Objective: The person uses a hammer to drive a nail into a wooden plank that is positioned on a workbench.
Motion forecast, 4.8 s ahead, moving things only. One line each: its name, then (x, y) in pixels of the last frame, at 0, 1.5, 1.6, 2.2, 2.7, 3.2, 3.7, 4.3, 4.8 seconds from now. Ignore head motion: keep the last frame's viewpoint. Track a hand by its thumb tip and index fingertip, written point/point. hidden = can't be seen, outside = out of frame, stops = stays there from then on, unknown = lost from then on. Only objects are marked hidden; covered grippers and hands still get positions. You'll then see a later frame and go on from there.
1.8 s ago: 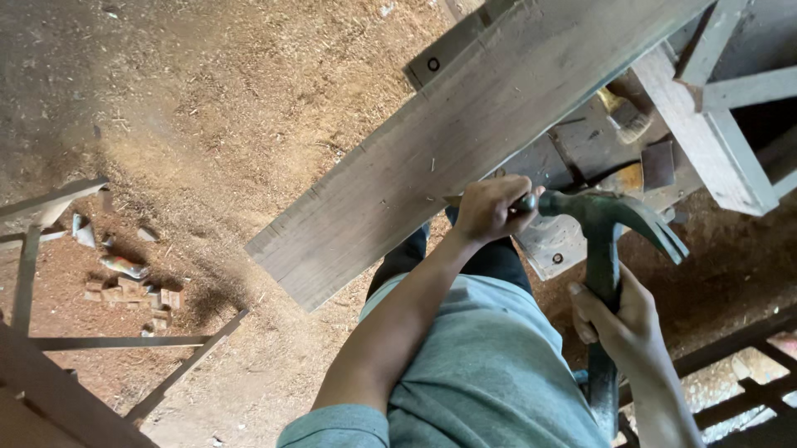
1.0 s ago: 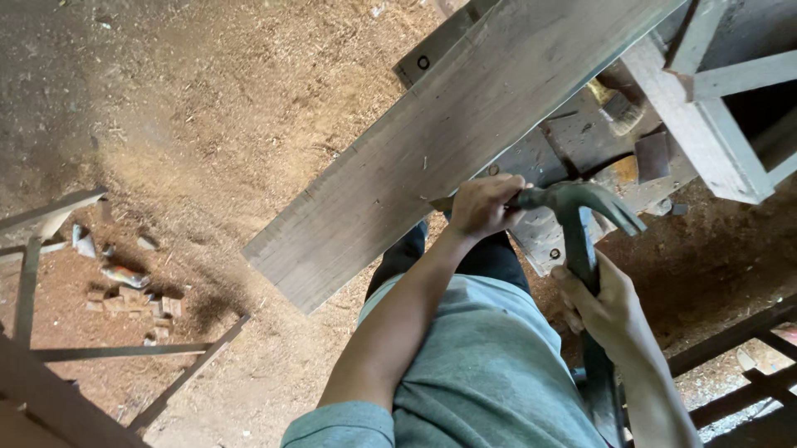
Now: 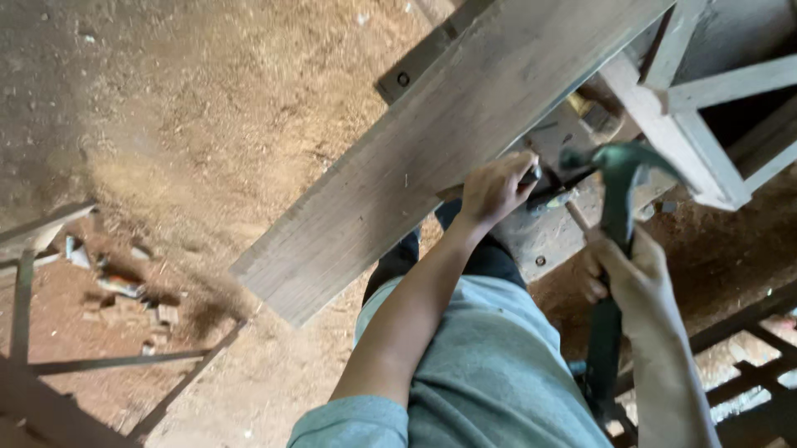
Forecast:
dark green claw hammer: (616, 220) (585, 216) (616, 205) (594, 223) (628, 214) (608, 222) (618, 220) (618, 216) (594, 215)
wood chisel: (488, 184) (472, 189) (479, 183) (471, 190) (487, 183) (476, 194) (485, 184) stops
left hand: (532, 175)/(527, 168) (524, 169)/(512, 172) (524, 172)/(514, 165) (516, 171)/(504, 164) (536, 169)/(523, 168) (528, 172)/(516, 174) (537, 174)/(523, 171) (532, 164)/(519, 167) (529, 163)/(515, 159)
right hand: (586, 232)/(592, 240) (566, 227)/(575, 240) (584, 212)/(588, 223) (572, 232)/(586, 246) (604, 224)/(606, 238) (588, 240)/(592, 247) (587, 236)/(591, 249) (592, 232)/(593, 239) (571, 230)/(578, 237)

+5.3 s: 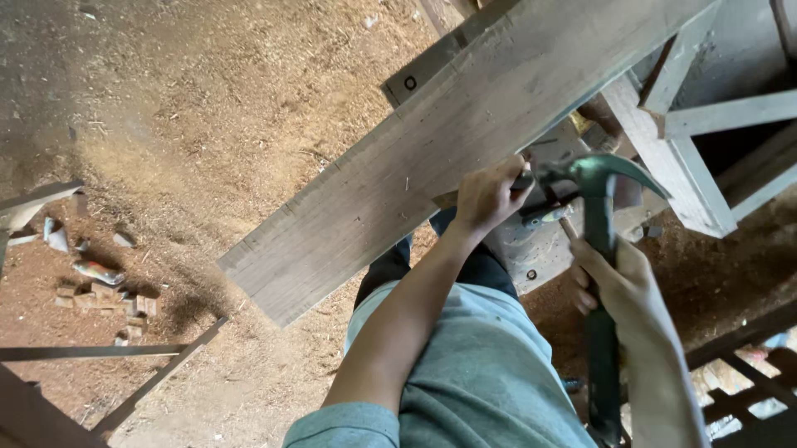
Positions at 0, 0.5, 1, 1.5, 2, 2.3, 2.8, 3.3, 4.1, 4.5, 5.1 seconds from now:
dark green claw hammer: (599, 234) (634, 208) (594, 211) (612, 195) (612, 186) (602, 186) (612, 184) (611, 181) (595, 177) (599, 175) (585, 186)
wood chisel: (482, 192) (486, 183) (483, 178) (486, 176) (477, 179) (474, 177) (483, 177) (475, 178) stops
left hand: (536, 172)/(522, 173) (534, 168)/(523, 165) (533, 162)/(522, 157) (529, 158)/(519, 152) (526, 149)/(516, 154) (524, 154)/(516, 153) (527, 157)/(517, 152) (522, 157)/(512, 151) (520, 151)/(507, 150) (522, 155)/(511, 147) (522, 156)/(508, 155)
right hand: (574, 242)/(584, 260) (594, 218)/(597, 234) (574, 220)/(585, 233) (582, 204)/(588, 214) (600, 191)/(601, 204) (587, 195)/(594, 208) (591, 190)/(603, 200) (588, 188)/(599, 199) (576, 186)/(585, 202) (583, 182)/(593, 199) (572, 192)/(586, 207)

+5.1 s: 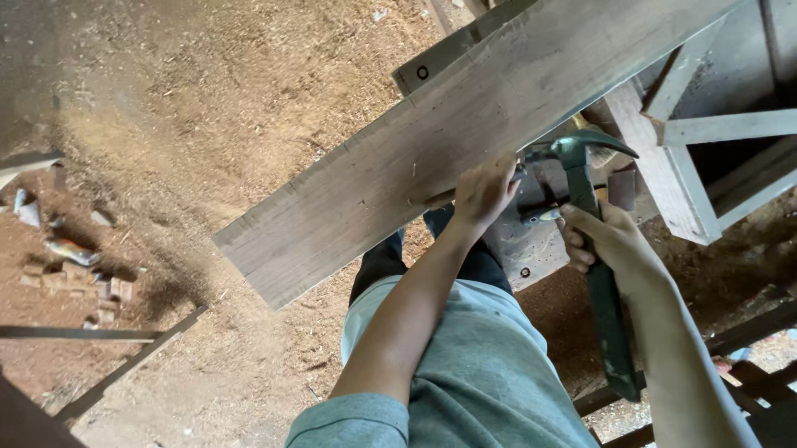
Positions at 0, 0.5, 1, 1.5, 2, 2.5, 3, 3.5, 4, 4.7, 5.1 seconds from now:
dark green claw hammer: (584, 203) (596, 202) (579, 214) (601, 211) (573, 224) (587, 216) (591, 218) (569, 229) (590, 218) (589, 214) (603, 211)
wood chisel: (473, 187) (470, 190) (467, 191) (473, 193) (465, 197) (468, 197) stops
left hand: (521, 173)/(509, 171) (515, 176)/(506, 167) (515, 173)/(503, 175) (515, 178)/(506, 173) (513, 185)/(504, 179) (508, 191)/(502, 182) (511, 191)/(505, 180) (507, 186)/(499, 181) (509, 194)/(501, 186) stops
right hand: (572, 208)/(583, 222) (577, 207)/(576, 214) (566, 224)/(575, 233) (578, 213)/(585, 223) (557, 228)/(569, 247) (571, 220)/(577, 233) (572, 223)/(581, 237) (556, 233)/(566, 250) (572, 223)/(576, 235) (570, 220)/(571, 232) (579, 216)/(580, 226)

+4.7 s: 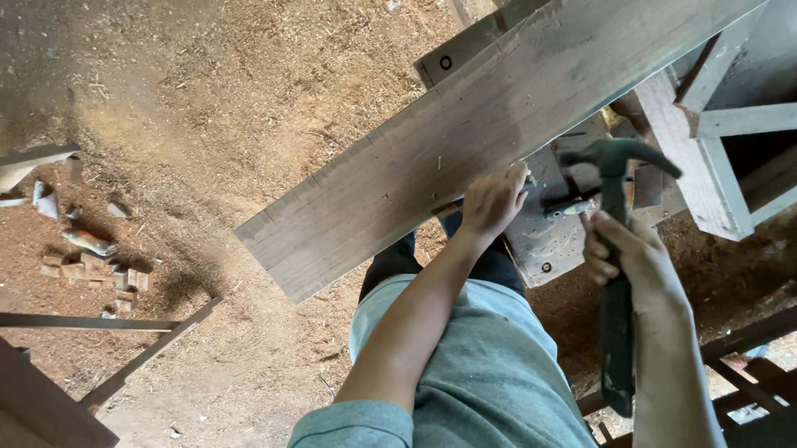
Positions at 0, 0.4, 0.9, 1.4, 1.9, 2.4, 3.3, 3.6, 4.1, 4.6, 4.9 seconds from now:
dark green claw hammer: (614, 213) (629, 210) (625, 222) (621, 224) (622, 230) (617, 241) (587, 270) (585, 262) (607, 268) (599, 256) (610, 262)
wood chisel: (482, 198) (484, 198) (483, 202) (491, 199) (488, 200) (486, 207) (480, 217) stops
left hand: (526, 187)/(518, 181) (527, 187)/(519, 183) (529, 197)/(524, 181) (536, 196)/(529, 184) (536, 187)/(523, 181) (536, 196)/(523, 194) (537, 206)/(514, 212) (532, 209)/(519, 210) (532, 210)/(514, 211) (528, 204)/(523, 196) (530, 210)/(517, 206)
right hand: (594, 219)/(594, 231) (604, 215)/(604, 225) (616, 228)/(614, 241) (603, 231)/(604, 243) (610, 240)/(603, 248) (596, 249)/(599, 267) (577, 288)/(577, 299) (566, 277)/(574, 292) (585, 274)/(587, 284) (583, 262)/(586, 274) (588, 265)/(587, 281)

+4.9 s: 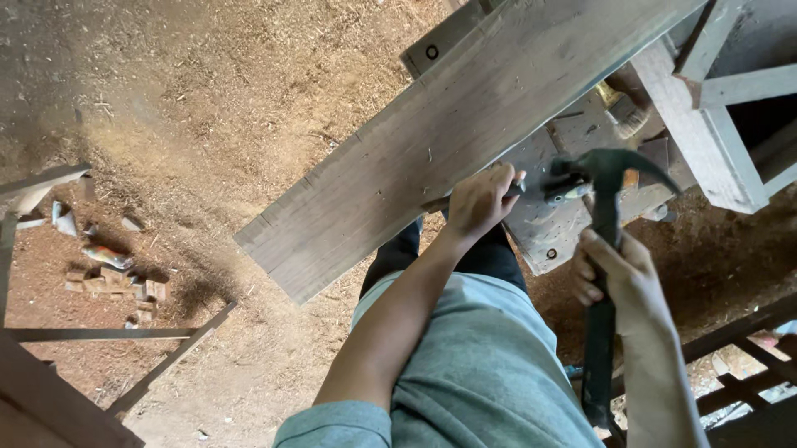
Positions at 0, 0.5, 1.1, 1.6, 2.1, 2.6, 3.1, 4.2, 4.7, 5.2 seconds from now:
dark green claw hammer: (605, 227) (570, 232) (562, 229) (581, 237) (597, 216) (571, 216) (582, 212) (592, 223) (589, 225) (583, 233)
wood chisel: (473, 197) (464, 200) (459, 197) (462, 199) (459, 207) (451, 189) (462, 187) (470, 192) (463, 189) (459, 192)
left hand: (522, 184)/(508, 181) (514, 183)/(504, 180) (508, 188)/(496, 181) (507, 181)/(490, 181) (503, 189)/(479, 196) (505, 172)/(484, 179) (505, 168)/(497, 168) (514, 178)/(507, 179) (506, 173)/(498, 181) (501, 168)/(493, 182)
right hand: (582, 232)/(583, 249) (560, 240)/(565, 253) (550, 239)/(558, 254) (565, 246)/(565, 254) (589, 226)/(584, 240) (569, 230)/(562, 245) (575, 217)/(566, 235) (590, 231)/(575, 247) (584, 237)/(572, 250) (568, 245)/(562, 260)

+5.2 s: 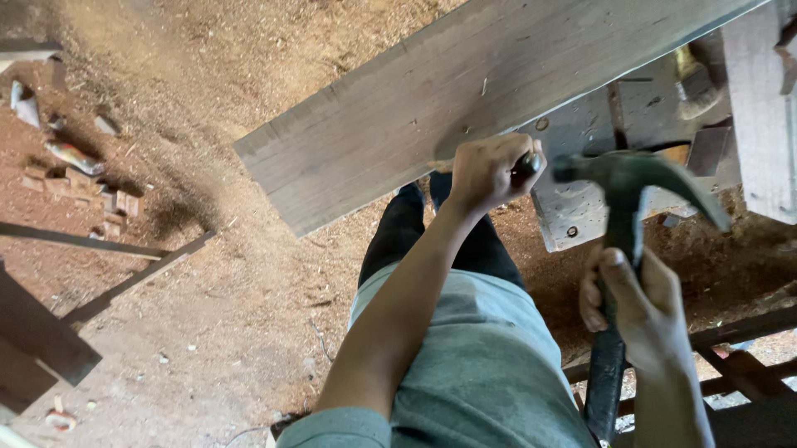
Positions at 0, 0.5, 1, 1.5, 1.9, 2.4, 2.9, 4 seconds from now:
dark green claw hammer: (624, 241) (624, 224) (621, 227) (611, 223) (619, 225) (609, 220) (624, 243) (641, 217)
right hand: (603, 252)/(588, 266) (608, 235)/(604, 252) (609, 231)/(598, 245) (600, 235)/(590, 253) (607, 231)/(595, 246) (592, 235)/(585, 250) (600, 247)/(594, 263) (619, 222)/(607, 238)

